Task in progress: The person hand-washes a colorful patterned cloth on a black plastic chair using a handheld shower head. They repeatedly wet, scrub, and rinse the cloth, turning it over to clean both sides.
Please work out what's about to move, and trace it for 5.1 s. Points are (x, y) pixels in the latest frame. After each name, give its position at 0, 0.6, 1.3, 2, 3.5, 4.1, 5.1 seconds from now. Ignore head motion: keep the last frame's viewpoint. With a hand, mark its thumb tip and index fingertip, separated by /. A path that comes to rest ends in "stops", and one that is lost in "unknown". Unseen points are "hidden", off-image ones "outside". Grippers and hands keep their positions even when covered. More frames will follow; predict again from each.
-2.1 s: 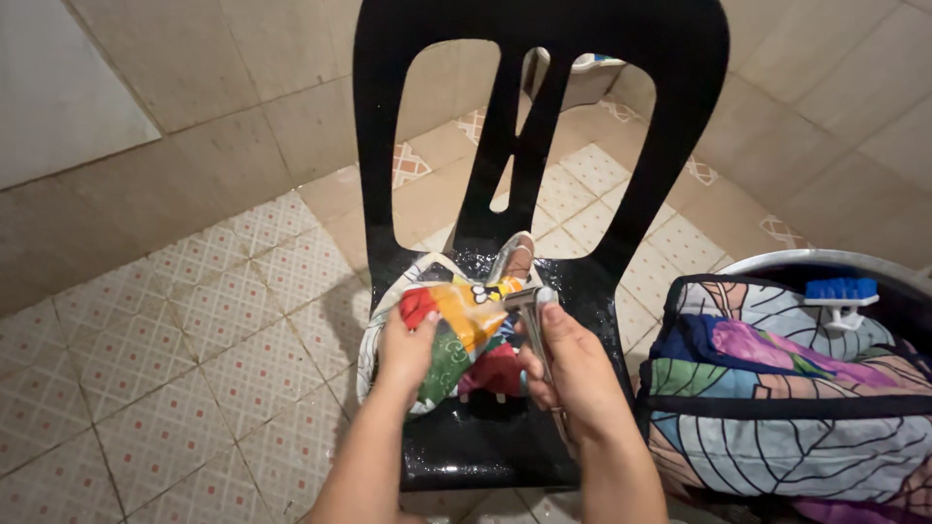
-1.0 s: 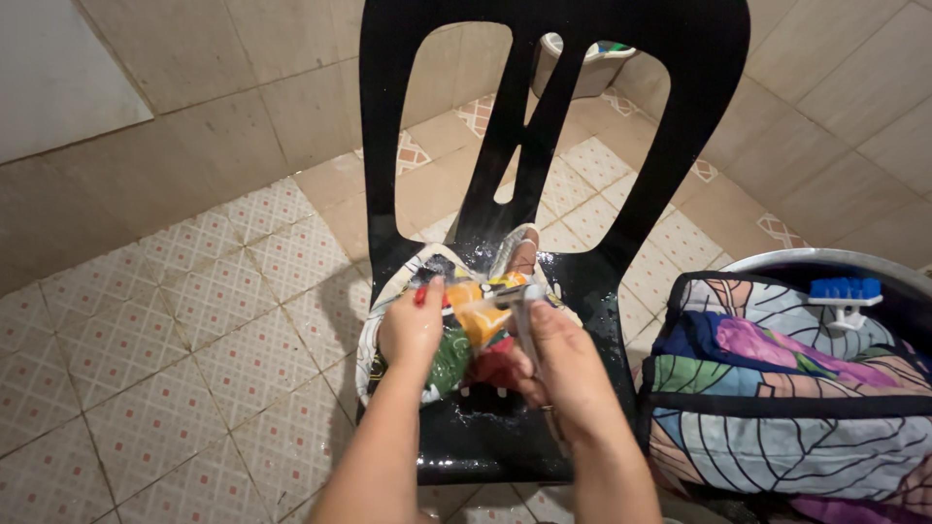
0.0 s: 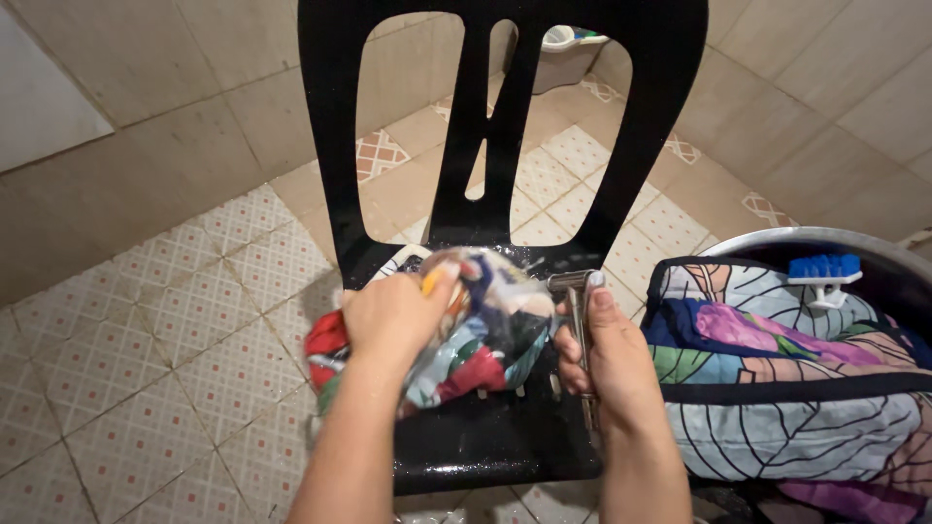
colorful patterned cloth with black floral side: (444, 327) (427, 335) (423, 338) (434, 360) (409, 353) (405, 350) (410, 344)
chrome handheld shower head: (578, 309) (531, 311) (550, 305) (556, 312) (511, 329) (537, 316) (538, 310)
left hand: (443, 284)/(415, 303) (481, 325)/(434, 275) (508, 311)/(470, 270) (484, 290)/(469, 299) (501, 355)/(440, 332) (485, 319)/(461, 325) (508, 304)/(484, 297)
right hand: (602, 290)/(560, 314) (545, 290)/(516, 319) (570, 288)/(533, 314) (579, 295)/(543, 317) (525, 307)/(497, 329) (556, 298)/(526, 319) (556, 295)/(527, 317)

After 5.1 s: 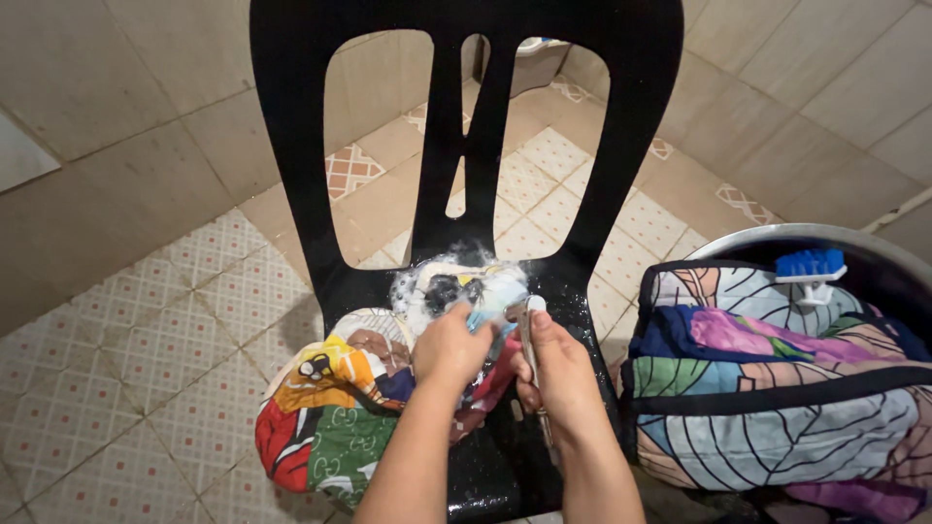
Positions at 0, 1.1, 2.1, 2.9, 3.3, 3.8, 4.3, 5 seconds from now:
colorful patterned cloth with black floral side: (396, 371) (411, 362) (423, 278) (409, 377) (396, 376) (452, 404) (436, 401) (419, 380)
chrome handheld shower head: (526, 329) (501, 337) (559, 314) (472, 339) (465, 340) (600, 318) (513, 344) (504, 326)
left hand: (494, 322)/(470, 315) (458, 332)/(430, 288) (484, 249)/(465, 233) (424, 337)/(407, 327) (422, 315)/(408, 311) (519, 299)/(562, 301) (334, 349)/(288, 312) (507, 398)/(452, 340)
right hand: (542, 313)/(515, 337) (519, 321)/(494, 346) (584, 296)/(543, 323) (494, 319)/(463, 349) (483, 323)/(455, 350) (632, 303)/(575, 324) (533, 319)/(503, 350) (521, 304)/(483, 333)

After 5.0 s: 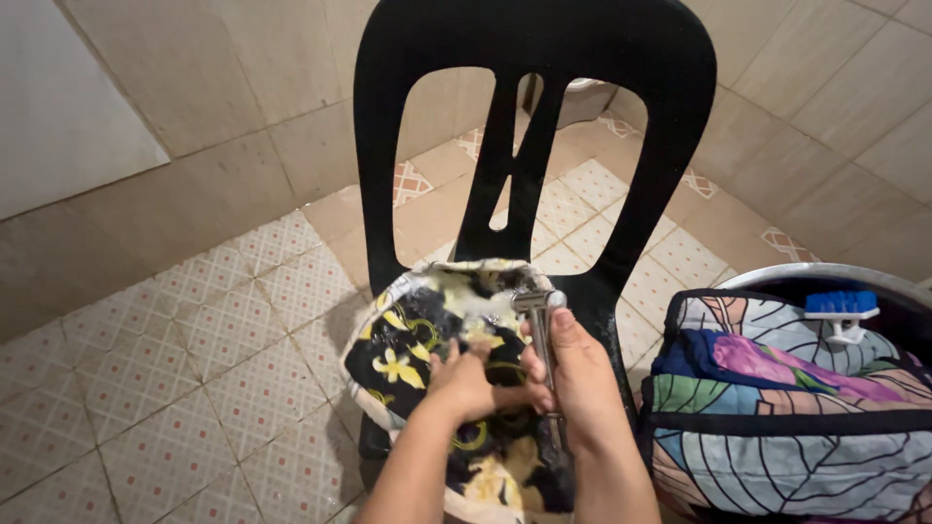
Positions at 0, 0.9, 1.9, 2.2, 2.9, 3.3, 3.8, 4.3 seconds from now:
colorful patterned cloth with black floral side: (454, 378) (471, 371) (460, 388) (439, 385) (432, 383) (458, 383) (425, 332) (427, 336)
chrome handheld shower head: (542, 329) (464, 364) (570, 319) (511, 327) (513, 326) (601, 319) (484, 338) (494, 324)
left hand: (536, 402)/(486, 345) (384, 315)/(386, 300) (354, 307)/(351, 312) (387, 322)/(386, 322) (523, 394)/(511, 375) (486, 317)/(476, 303) (374, 308)/(361, 288) (384, 297)/(365, 292)
right hand: (559, 310)/(521, 334) (474, 344)/(450, 376) (592, 302)/(551, 323) (537, 312)/(499, 333) (548, 312)/(500, 328) (640, 304)/(584, 318) (509, 319)/(475, 344) (517, 308)/(478, 331)

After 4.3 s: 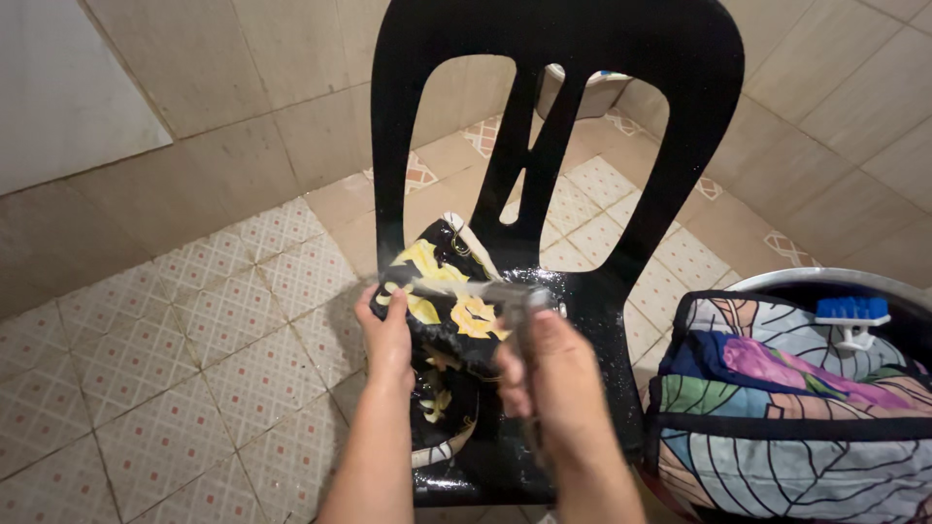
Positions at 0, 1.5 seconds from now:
colorful patterned cloth with black floral side: (440, 332) (457, 339)
chrome handheld shower head: (520, 323) (570, 351)
left hand: (398, 291)/(378, 285) (454, 290)/(422, 257)
right hand: (545, 308)/(502, 330) (586, 330)/(558, 359)

